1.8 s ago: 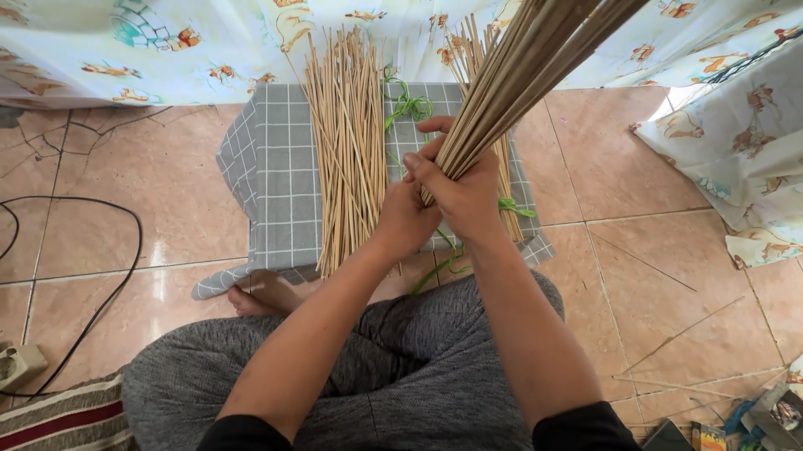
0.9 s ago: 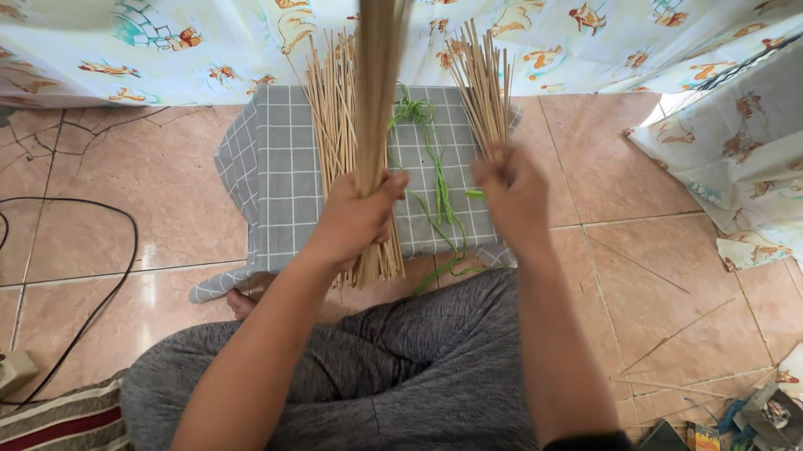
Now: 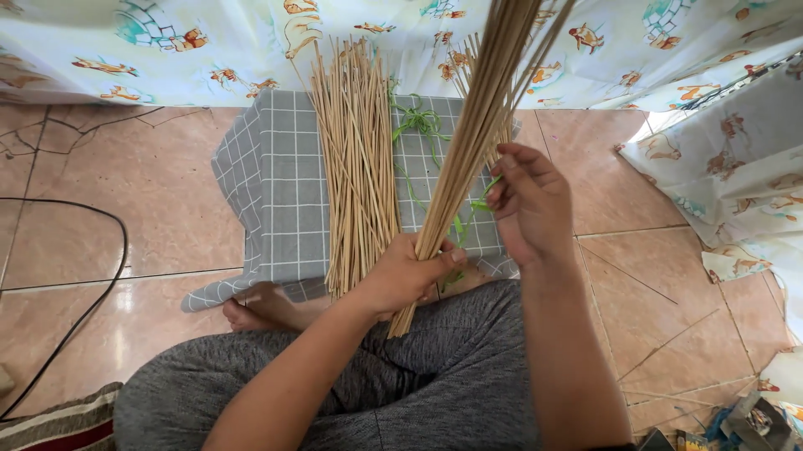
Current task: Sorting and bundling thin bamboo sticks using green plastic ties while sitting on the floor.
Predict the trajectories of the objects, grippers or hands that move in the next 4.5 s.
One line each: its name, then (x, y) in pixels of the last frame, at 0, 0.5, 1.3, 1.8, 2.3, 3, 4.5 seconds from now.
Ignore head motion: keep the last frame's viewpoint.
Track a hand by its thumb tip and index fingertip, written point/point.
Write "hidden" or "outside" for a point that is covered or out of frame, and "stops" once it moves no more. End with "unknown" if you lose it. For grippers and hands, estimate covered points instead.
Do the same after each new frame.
bundle of thin bamboo sticks: (470, 140) (399, 130) (277, 126) (275, 126) (217, 170) (294, 255) (258, 242)
green plastic tie: (477, 215) (419, 225) (384, 187) (393, 190) (402, 194) (502, 163) (401, 250)
left hand: (459, 253)/(458, 258) (414, 222)/(412, 238) (373, 186)/(380, 228) (392, 188)/(403, 209) (411, 254)/(420, 208) (435, 271)/(389, 245) (384, 229)/(374, 226)
right hand: (507, 160)/(507, 148) (431, 218)/(410, 198) (393, 271)/(385, 264) (395, 258)/(399, 261) (416, 260)/(429, 237) (525, 222)/(508, 193) (460, 247)/(441, 242)

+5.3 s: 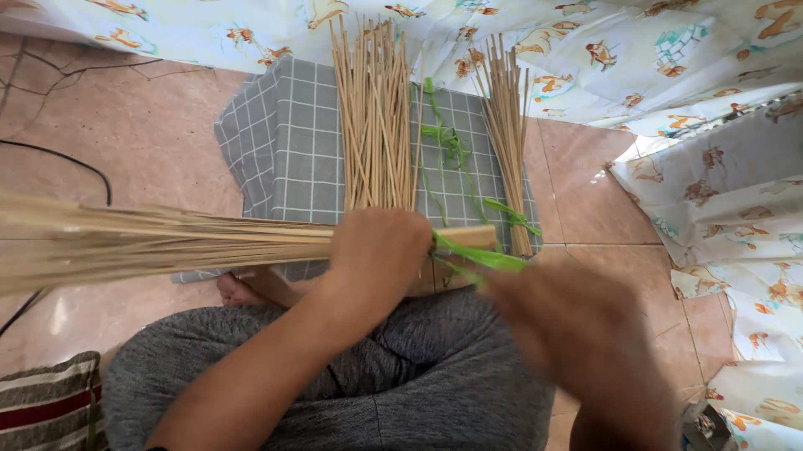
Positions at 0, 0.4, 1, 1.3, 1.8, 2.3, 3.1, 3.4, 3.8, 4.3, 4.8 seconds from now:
bundle of thin bamboo sticks: (245, 242) (294, 262) (272, 248) (300, 264) (255, 244) (275, 272) (274, 264) (252, 244) (283, 259) (260, 253) (285, 262)
green plastic tie: (452, 247) (457, 266) (467, 279) (457, 254) (455, 258) (446, 242) (448, 248) (441, 247) (457, 264) (452, 267) (443, 249)
left hand: (407, 237)/(394, 244) (422, 248)/(416, 271) (426, 253)/(417, 273) (430, 244)/(416, 253) (413, 241)/(402, 251) (412, 247)/(401, 246) (409, 240)/(403, 250) (409, 240)/(399, 248) (431, 264)/(415, 261) (415, 258)/(403, 264) (412, 237)/(405, 256)
right hand: (498, 299)/(488, 278) (438, 246)/(435, 255) (505, 222)/(506, 217) (442, 255)/(433, 249) (530, 311)/(511, 290) (443, 271)/(430, 268) (443, 286)/(430, 286) (519, 365)/(513, 338) (448, 263)/(439, 264) (558, 292)/(558, 292) (445, 294)/(430, 278)

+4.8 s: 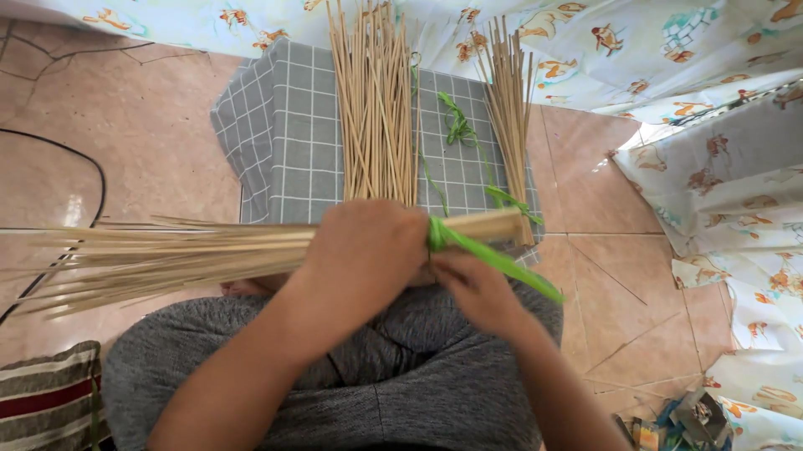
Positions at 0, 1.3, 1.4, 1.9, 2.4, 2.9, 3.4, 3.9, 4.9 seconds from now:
bundle of thin bamboo sticks: (276, 249) (343, 358) (352, 373) (392, 341) (383, 320) (383, 312) (382, 311) (387, 309) (392, 302)
green plastic tie: (439, 234) (521, 211) (497, 208) (442, 227) (423, 214) (430, 202) (427, 209) (432, 205) (425, 212)
left hand: (406, 223)/(399, 242) (487, 233)/(457, 235) (476, 241)/(463, 243) (431, 213)/(433, 200) (419, 204)/(407, 202) (426, 207)/(423, 191) (433, 210)/(433, 196) (431, 204)/(421, 225) (413, 185)/(419, 195)
right hand: (442, 280)/(427, 264) (488, 261)/(484, 262) (500, 256)/(483, 273) (454, 220)/(439, 220) (438, 206)/(442, 182) (430, 206)/(432, 201) (439, 198)/(430, 208) (446, 207)/(467, 166) (441, 225)/(446, 257)

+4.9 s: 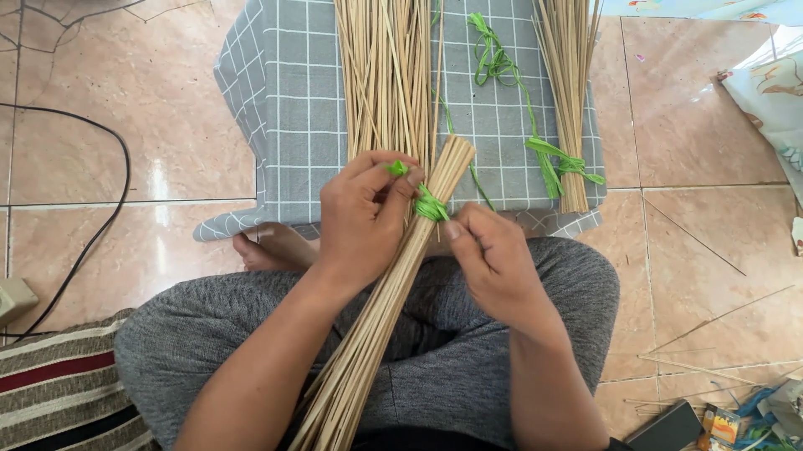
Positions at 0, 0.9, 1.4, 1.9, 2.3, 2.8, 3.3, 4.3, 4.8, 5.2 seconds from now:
bundle of thin bamboo sticks: (379, 313) (432, 316) (653, 76) (573, 71) (532, 79) (531, 95) stops
green plastic tie: (429, 204) (586, 179) (619, 258) (565, 174) (531, 186) stops
left hand: (415, 171)/(424, 182) (384, 182)/(363, 123) (296, 137)/(303, 117) (355, 161)/(338, 136) (367, 167)/(337, 144) (381, 170)/(344, 150) (366, 175)/(347, 155) (370, 186)/(341, 146) (356, 179)/(333, 146) (358, 183)/(333, 143)
right hand: (451, 217)/(458, 252) (567, 179)/(561, 185) (607, 240)/(634, 232) (559, 174)/(580, 143) (510, 165)/(543, 142) (431, 195)/(449, 169) (399, 211)/(433, 173) (394, 219)/(432, 171) stops

